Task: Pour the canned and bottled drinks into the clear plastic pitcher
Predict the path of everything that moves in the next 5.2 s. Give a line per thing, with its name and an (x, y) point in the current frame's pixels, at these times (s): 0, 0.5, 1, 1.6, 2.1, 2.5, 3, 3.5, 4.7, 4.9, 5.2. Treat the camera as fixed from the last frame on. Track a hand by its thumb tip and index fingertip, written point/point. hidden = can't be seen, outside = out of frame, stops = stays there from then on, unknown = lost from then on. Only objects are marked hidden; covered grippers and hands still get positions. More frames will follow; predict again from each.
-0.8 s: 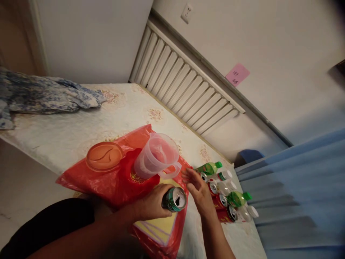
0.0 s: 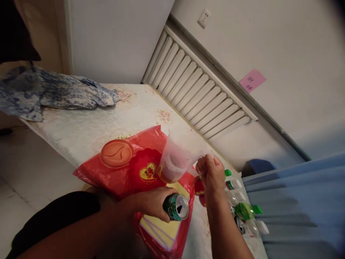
green drink can: (175, 206) (171, 179) (167, 165) (165, 165) (165, 165) stops
clear plastic pitcher: (177, 160) (207, 166) (206, 189) (200, 187) (199, 186) (198, 184) stops
left hand: (168, 223)/(180, 200) (166, 190)/(175, 173) (162, 175)/(169, 160) (162, 175)/(168, 161) (161, 175)/(167, 162) stops
right hand: (207, 153)/(208, 167) (238, 160)/(243, 176) (233, 176)/(235, 187) (219, 171)/(225, 182) (213, 168)/(222, 179) (211, 167)/(220, 178) (209, 166)/(218, 176) (206, 166)/(217, 176) stops

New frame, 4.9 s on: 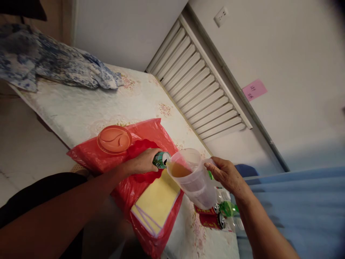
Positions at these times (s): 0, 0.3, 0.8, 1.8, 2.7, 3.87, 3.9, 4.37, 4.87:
green drink can: (161, 160) (161, 160) (161, 160) (161, 160) (161, 161) (161, 161) (161, 161) (161, 161) (162, 167)
left hand: (158, 168)/(165, 156) (158, 168)/(164, 157) (157, 168)/(164, 157) (157, 169)/(163, 157) (155, 169)/(163, 158) (156, 170)/(163, 159) (156, 170)/(163, 159) (157, 170)/(164, 159) (155, 179)/(165, 164)

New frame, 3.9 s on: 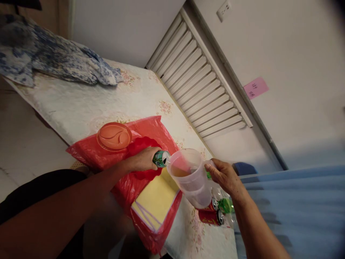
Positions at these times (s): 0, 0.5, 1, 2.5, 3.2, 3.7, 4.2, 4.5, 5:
green drink can: (161, 158) (161, 158) (162, 165) (178, 190) (180, 187) (185, 191) (209, 227) (219, 245) (222, 237)
clear plastic pitcher: (191, 177) (189, 175) hidden (165, 146) stops
left hand: (156, 167)/(163, 156) (157, 167)/(164, 157) (155, 176)/(165, 162) (172, 201)/(182, 185) (176, 197)/(181, 186) (171, 193)/(179, 183) (169, 189)/(170, 186) (171, 189)/(170, 187) (169, 187)/(168, 184)

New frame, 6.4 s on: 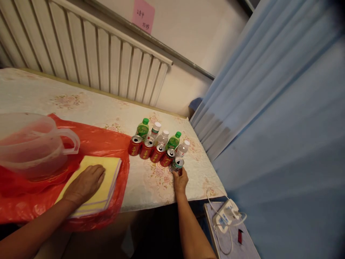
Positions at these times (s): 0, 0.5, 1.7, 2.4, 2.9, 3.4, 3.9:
left hand: (105, 173)/(107, 172) (105, 173)/(106, 172) (101, 176)/(104, 177) (97, 180)/(105, 175) stops
right hand: (174, 171)/(178, 167) (175, 170)/(178, 166) (177, 174)/(180, 170) (175, 183)/(172, 182) (175, 183)/(172, 181) (175, 184)/(171, 183) (167, 187)/(163, 186)

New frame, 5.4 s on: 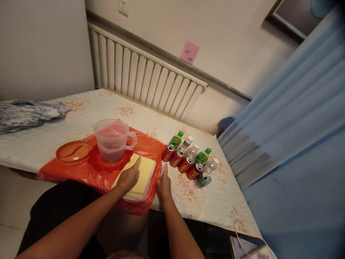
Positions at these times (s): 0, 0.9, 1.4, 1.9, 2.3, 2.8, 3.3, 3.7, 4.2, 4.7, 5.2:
green drink can: (203, 181) (203, 181) (203, 181) (203, 181) (203, 181) (189, 181) (161, 148) (144, 128) (129, 123) (127, 123) (123, 122)
left hand: (137, 171)/(139, 158) (137, 171)/(139, 158) (138, 170)/(140, 167) (139, 170)/(140, 169) (140, 170)/(140, 169) (139, 171)/(141, 171) (138, 174)/(141, 175) stops
right hand: (159, 180)/(166, 164) (160, 180)/(166, 164) (194, 185)/(198, 182) unknown

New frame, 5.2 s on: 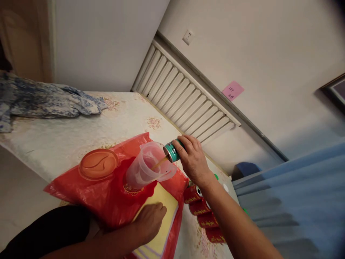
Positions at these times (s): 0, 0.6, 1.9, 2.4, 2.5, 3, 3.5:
green drink can: (174, 150) (172, 149) (173, 147) (160, 147) (158, 147) (146, 147) (146, 147)
left hand: (158, 217)/(162, 218) (157, 218)/(162, 218) (157, 221)/(162, 221) (158, 225)/(163, 222) (158, 225)/(163, 221) (161, 212)/(163, 214) (163, 208)/(165, 208)
right hand: (179, 151)/(172, 142) (177, 150)/(169, 142) (167, 151)/(171, 145) unknown

